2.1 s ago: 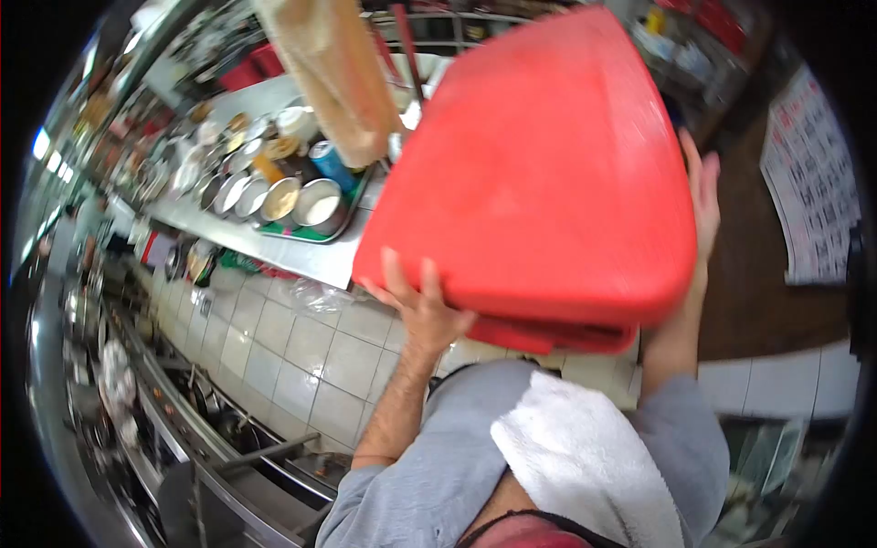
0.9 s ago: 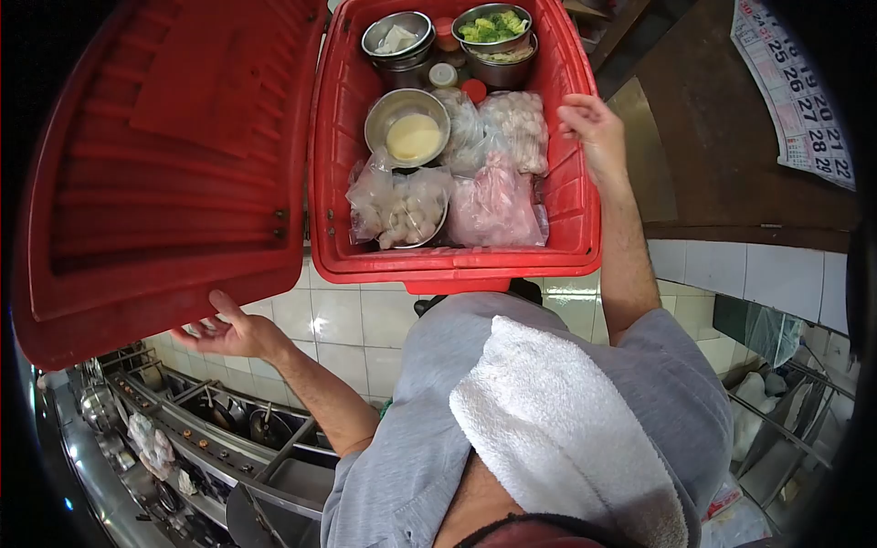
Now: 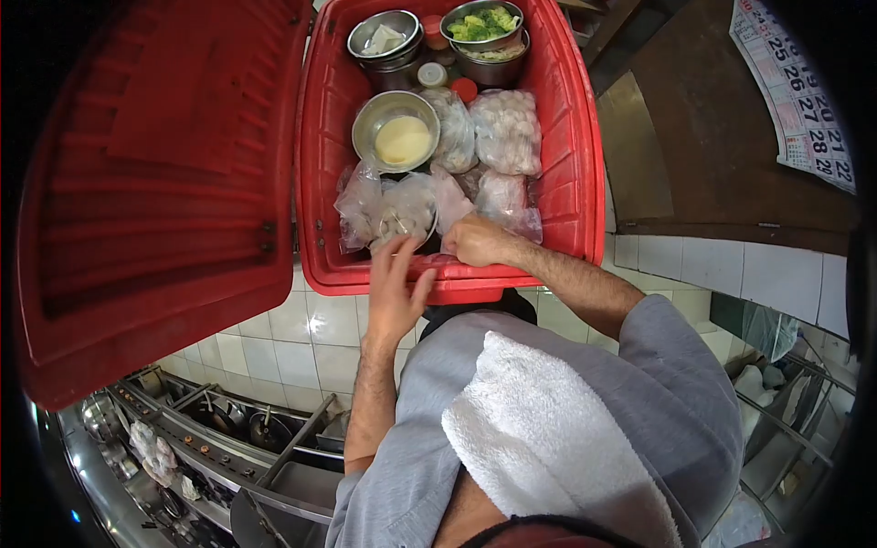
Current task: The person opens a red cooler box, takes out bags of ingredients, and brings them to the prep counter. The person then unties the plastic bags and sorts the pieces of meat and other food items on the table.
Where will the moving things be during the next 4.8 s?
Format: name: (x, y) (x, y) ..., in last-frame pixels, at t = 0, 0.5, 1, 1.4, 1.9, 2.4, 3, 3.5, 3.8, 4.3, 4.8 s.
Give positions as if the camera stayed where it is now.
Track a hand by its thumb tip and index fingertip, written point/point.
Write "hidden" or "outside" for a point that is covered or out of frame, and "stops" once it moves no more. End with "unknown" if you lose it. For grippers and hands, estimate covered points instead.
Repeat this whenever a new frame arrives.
steel bowl of pale batter: (396, 132) (396, 132) (396, 132) (411, 94) (434, 10) (364, 23) stops
pink plastic bag of meat: (459, 208) (477, 213) stops
clear bag of pale food pieces: (454, 130) (454, 130) (454, 130) (454, 130) (454, 130) (454, 130) (436, 124) (434, 116) (438, 123) stops
left hand: (430, 271)/(416, 237) (452, 256)/(435, 222) (441, 249)/(421, 221) (436, 249)/(415, 220) (435, 249)/(418, 222) (431, 246)/(414, 221) (430, 243)/(414, 221) (432, 239)/(418, 221) (428, 240)/(413, 223) (420, 238)/(405, 225) (475, 152)/(458, 148)
right hand: (458, 252)/(457, 254) (453, 168)/(450, 161) (437, 117)/(454, 99) (453, 90)/(452, 82) (481, 12)/(477, 6) (397, 16)/(397, 21) (440, 117)/(456, 108) (420, 141)/(415, 139) (421, 94)/(432, 98) (522, 68)/(519, 64) (667, 101)/(659, 96)

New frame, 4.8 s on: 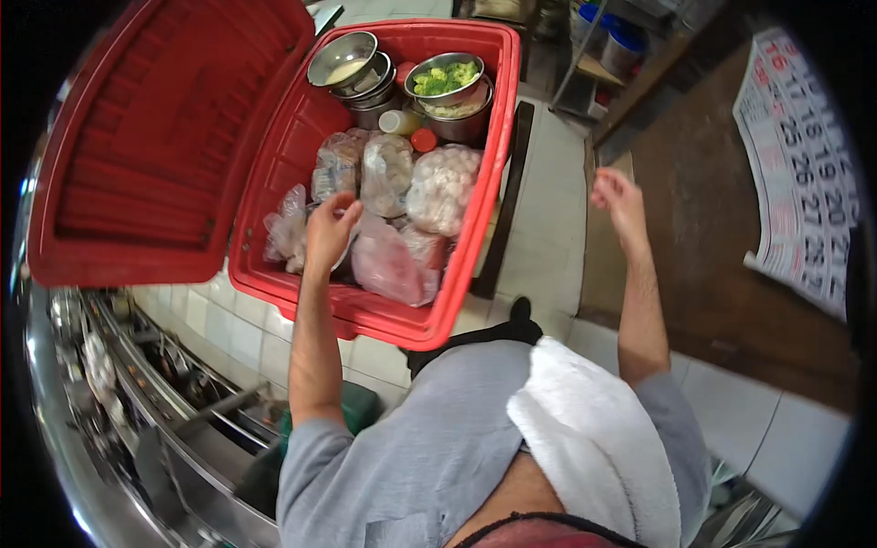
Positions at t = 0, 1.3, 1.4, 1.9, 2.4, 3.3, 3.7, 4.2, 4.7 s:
steel bowl of pale batter: (343, 60) (343, 60) (343, 60) (342, 57) (362, 26) outside (297, 13) (270, 16) outside
squeeze bottle of yellow liquid: (399, 122) (354, 149) (338, 172) (343, 165) stops
left hand: (358, 206)/(353, 198) (346, 142)/(325, 151) (335, 166)/(317, 177) (374, 111)/(371, 116) (374, 120)/(371, 129) (381, 107)/(379, 112) (395, 72)/(388, 88) (404, 67)/(385, 84) (374, 71)/(381, 87)
right hand: (601, 180)/(596, 174) (445, 22)/(440, 25) (416, 20)/(412, 26) (360, 49)/(358, 53) (392, 22)/(385, 26) outside (302, 14)/(298, 16) (277, 12)/(275, 20) (297, 1)/(296, 8)

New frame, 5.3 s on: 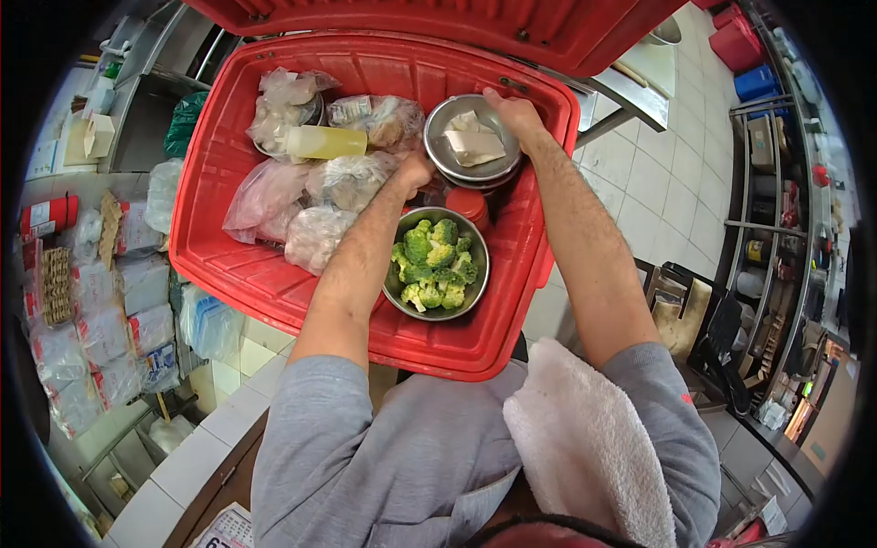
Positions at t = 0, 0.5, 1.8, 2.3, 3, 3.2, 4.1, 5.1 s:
steel bowl of tofu: (473, 138) (460, 134) (278, 123) (250, 126) (274, 121) (281, 119) (339, 119) (401, 115)
stacked steel bowls with carrot slices: (480, 177) (476, 173) (336, 121) (302, 119) (317, 113) (322, 114) (366, 137) (410, 141)
jar with red lid: (466, 207) (466, 207) (417, 188) (366, 221) (447, 289) stops
clear bag of orange and green food: hidden hidden (429, 153) (429, 153) (455, 179) (452, 176) (454, 168) (462, 163)
left hand: (435, 153)/(440, 150) (427, 149)/(438, 145) (259, 156)/(276, 144) (259, 156)/(270, 144) (270, 154)/(279, 144) (274, 154)/(283, 142) (320, 156)/(334, 148) (369, 143)/(384, 137)
right hand: (486, 93)/(497, 106) (465, 91)/(474, 94) (411, 189)/(420, 167) (358, 203)/(363, 192) (461, 186)/(465, 172) (460, 190)/(461, 181) (479, 166)/(470, 158) (492, 185)/(491, 177)

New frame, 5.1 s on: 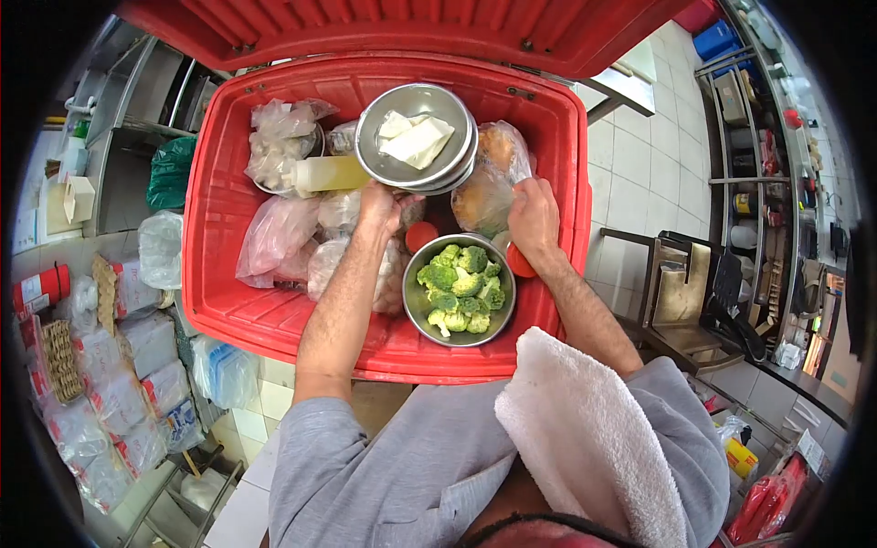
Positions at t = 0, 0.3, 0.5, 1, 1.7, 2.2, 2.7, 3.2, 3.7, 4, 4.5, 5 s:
steel bowl of tofu: (412, 136) (403, 121) (390, 118) (440, 137) (425, 150) (425, 150) (476, 164) (480, 169) (491, 185) stops
stacked steel bowls with carrot slices: (452, 164) (451, 137) (438, 129) (476, 145) (482, 171) (513, 199) (513, 199) (513, 199) hidden hidden hidden hidden
clear bag of orange and green food: (491, 178) (498, 176) (504, 178) (523, 201) (575, 243) (596, 241) (609, 242) (640, 176) (605, 245) (604, 264) (659, 290) (720, 267)
left hand: (387, 168)/(400, 160) (394, 156)/(406, 151) (395, 161)/(401, 151) (450, 189)/(455, 175) (455, 199)/(451, 190) (423, 172)/(437, 174) (448, 174)/(453, 178) (459, 193)/(463, 178) (477, 206)/(465, 170) (475, 194)/(456, 159) (538, 192)/(513, 128) (714, 198)/(704, 170)
right hand: (522, 195)/(519, 188) (527, 206)/(522, 197) (535, 225)/(531, 224) (559, 274)/(561, 278) (636, 278)/(649, 273) (660, 275)/(674, 268) (685, 271)/(702, 263) (687, 183)/(690, 179) (632, 236)/(629, 232) (633, 266)/(634, 259) (681, 282)/(680, 278) (729, 258)/(730, 256)

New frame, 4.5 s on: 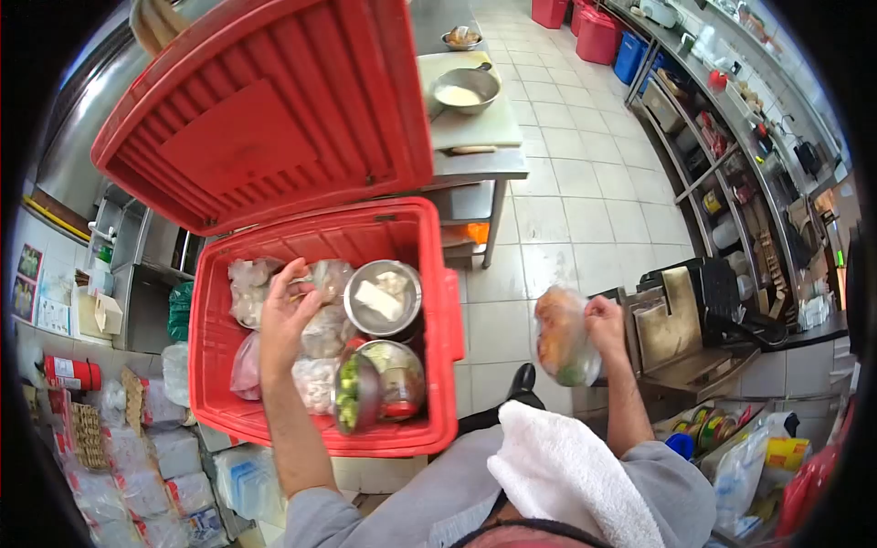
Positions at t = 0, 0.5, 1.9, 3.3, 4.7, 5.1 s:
steel bowl of pale batter: (465, 90) (465, 90) (435, 29) (412, 31) stops
clear bag of orange and green food: (566, 337) (641, 280) (544, 11) (451, 4) stops
left hand: (319, 295)/(304, 261) (556, 220)/(540, 199) (434, 41)/(434, 46) (451, 6)/(448, 7) (458, 6)/(455, 4) (458, 7)/(454, 5)
right hand: (591, 318)/(586, 315) (653, 265)/(651, 262) (546, 3)/outside outside outside (459, 2)/(456, 3)

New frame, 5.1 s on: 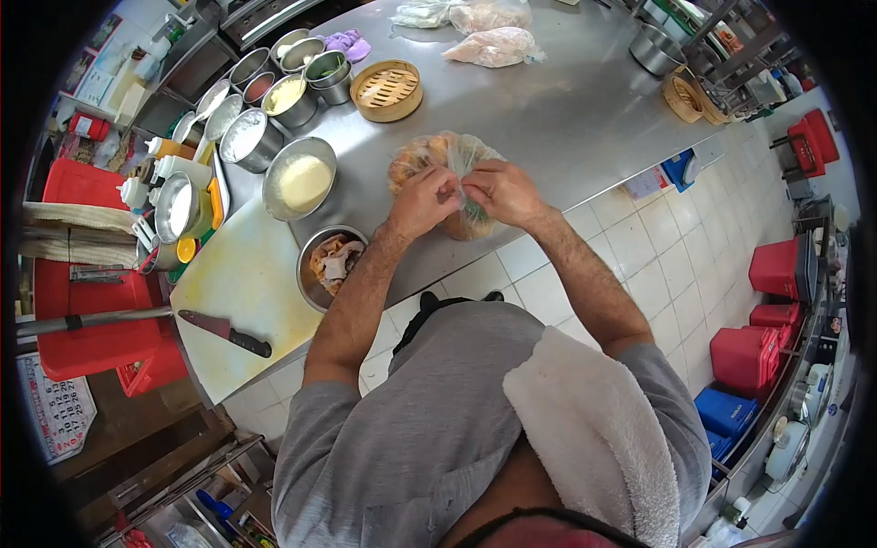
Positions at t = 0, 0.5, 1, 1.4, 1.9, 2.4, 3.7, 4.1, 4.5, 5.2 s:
clear bag of orange and green food: (448, 182) (453, 179) (460, 176) (460, 178) (472, 180) (474, 179) (464, 180) stops
left hand: (456, 197)/(453, 185) (456, 190)/(455, 184) (463, 188)/(461, 180) (460, 188)/(460, 181) (468, 182)/(464, 174) (462, 183)/(459, 173) (454, 198)/(451, 188) (450, 191)/(447, 185) stops
right hand: (470, 192)/(468, 186) (469, 189)/(469, 183) (477, 191)/(475, 181) (476, 173)/(479, 171) (471, 165)/(476, 166) (466, 183)/(468, 179) (460, 191)/(462, 188) stops

